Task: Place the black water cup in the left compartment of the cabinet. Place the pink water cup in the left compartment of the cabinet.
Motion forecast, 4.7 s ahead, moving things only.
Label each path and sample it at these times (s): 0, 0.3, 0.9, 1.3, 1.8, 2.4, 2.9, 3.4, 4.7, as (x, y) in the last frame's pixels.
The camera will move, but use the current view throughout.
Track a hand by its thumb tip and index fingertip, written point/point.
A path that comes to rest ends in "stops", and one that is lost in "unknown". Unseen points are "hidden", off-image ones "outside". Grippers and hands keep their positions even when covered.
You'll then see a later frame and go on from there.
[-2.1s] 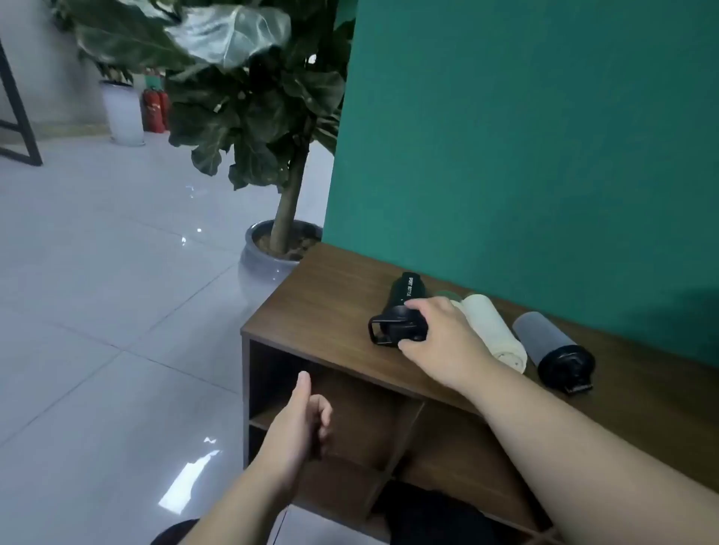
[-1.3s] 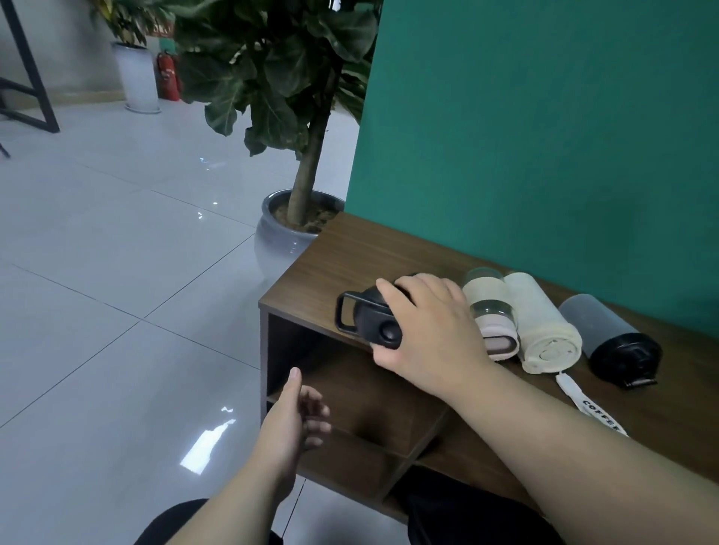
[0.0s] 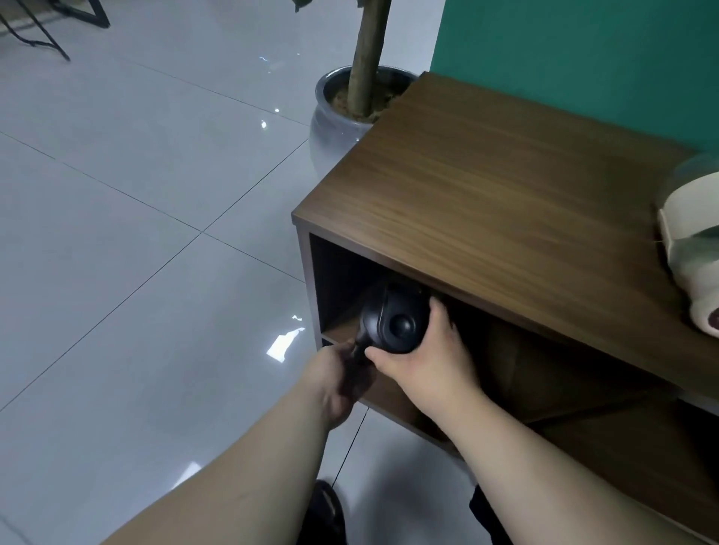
black water bottle with loop handle: (390, 321) (382, 314) (376, 310) (375, 307) (374, 308) (376, 315) stops
glass cup with pink lid: (697, 242) (697, 242) (697, 242) (697, 242) (697, 242) (697, 242) (697, 242) (703, 223) (467, 367)
left hand: (356, 353)/(376, 349) (354, 340)/(367, 338) (351, 339)/(359, 341) (349, 336)/(361, 340) (351, 336)/(358, 337) (379, 369)/(387, 376) (495, 367)/(506, 370) (456, 361)/(479, 372) (445, 358)/(461, 367)
right hand: (364, 354)/(422, 295) (354, 339)/(413, 289) (348, 331)/(409, 285) (348, 327)/(412, 284) (346, 334)/(414, 281) (435, 398)/(450, 341) outside (681, 287)/outside (457, 389)/(497, 351)

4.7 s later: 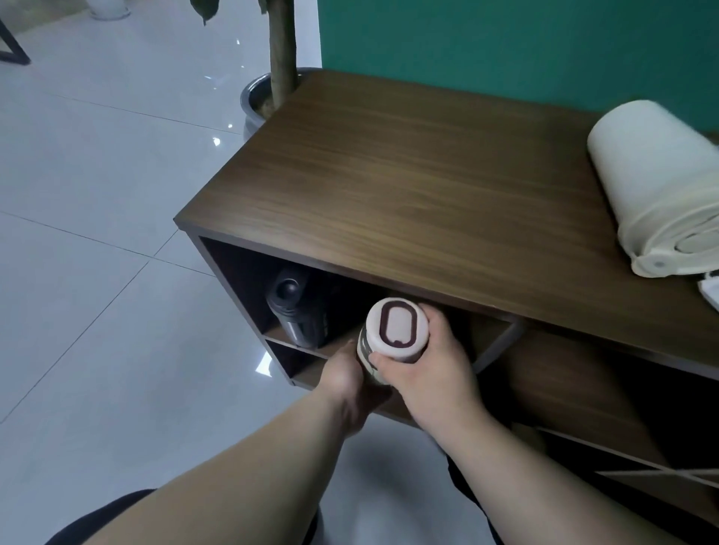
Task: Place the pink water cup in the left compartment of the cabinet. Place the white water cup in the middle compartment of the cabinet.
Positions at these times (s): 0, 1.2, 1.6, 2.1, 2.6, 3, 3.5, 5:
white coffee tumbler with strap: (663, 185) (663, 185) (663, 185) (663, 185) (663, 185) (675, 211) outside (540, 370)
left hand: (371, 334)/(392, 340) (371, 343)/(391, 337) (373, 345)/(388, 347) (412, 364)/(422, 377) (497, 365)/(508, 372) (523, 383)/(535, 391) (509, 386)/(552, 429) (521, 366)/(541, 369)
right hand: (366, 359)/(397, 316) (372, 341)/(409, 305) (370, 346)/(409, 303) (432, 381)/(432, 315) (658, 240)/outside (686, 273)/outside outside (533, 383)/(585, 338)

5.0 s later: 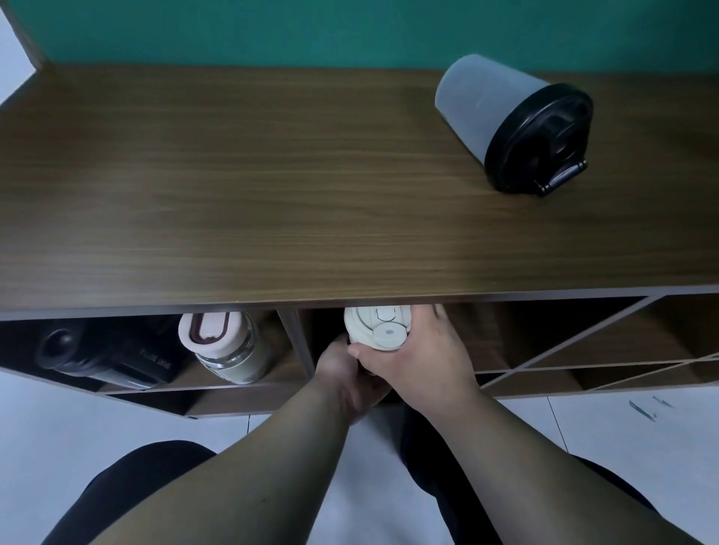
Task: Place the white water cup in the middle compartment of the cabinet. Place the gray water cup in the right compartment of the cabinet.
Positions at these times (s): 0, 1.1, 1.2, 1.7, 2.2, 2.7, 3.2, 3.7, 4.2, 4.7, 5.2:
gray shaker cup with black lid: (513, 125) (513, 125) (513, 125) (503, 128) (574, 421) (503, 356) (477, 342) (467, 340) stops
left hand: (367, 331)/(390, 326) (406, 391)/(423, 400) (410, 380)/(429, 386) (419, 346)/(439, 349) (422, 346)/(473, 375) (448, 357)/(486, 362) (450, 353)/(477, 373) (437, 344)/(465, 372) (444, 366)/(457, 383) (478, 363)/(456, 327) (475, 364)/(453, 333)
right hand: (349, 352)/(393, 292) (556, 251)/(604, 198) (540, 184)/(654, 127) (499, 135)/(595, 108) (615, 531)/(652, 360) (504, 395)/(578, 301) (477, 366)/(495, 306) (467, 357)/(482, 293) stops

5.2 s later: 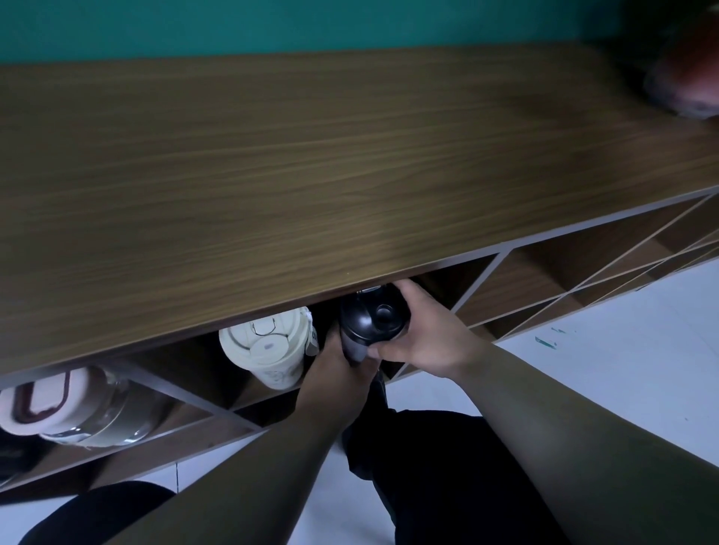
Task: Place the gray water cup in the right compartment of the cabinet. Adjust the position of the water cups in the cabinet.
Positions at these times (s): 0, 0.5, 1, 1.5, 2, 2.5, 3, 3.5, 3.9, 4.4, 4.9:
black water bottle with loop handle: (16, 454) (16, 454) (16, 454) (16, 454) (16, 454) (16, 454) (16, 454) (16, 454) (16, 454) outside outside
glass cup with pink lid: (81, 407) (81, 407) (81, 407) (81, 407) (81, 407) (79, 396) (81, 399) (50, 415) (50, 406) stops
white coffee tumbler with strap: (268, 347) (268, 347) (267, 341) (272, 339) (282, 342) stops
left hand: (379, 349)/(356, 322) (322, 420)/(316, 407) (280, 368)/(248, 332) (281, 369)/(251, 339) (135, 507)/(143, 500) (91, 454)/(31, 385) (76, 450)/(72, 387) (29, 505)/(41, 477) outside outside outside
right hand: (364, 353)/(373, 280) (303, 396)/(309, 293) (244, 371)/(278, 298) (250, 374)/(273, 305) outside/(61, 447) (35, 459)/(83, 349) (36, 441)/(52, 376) (6, 479)/(31, 374) outside outside outside

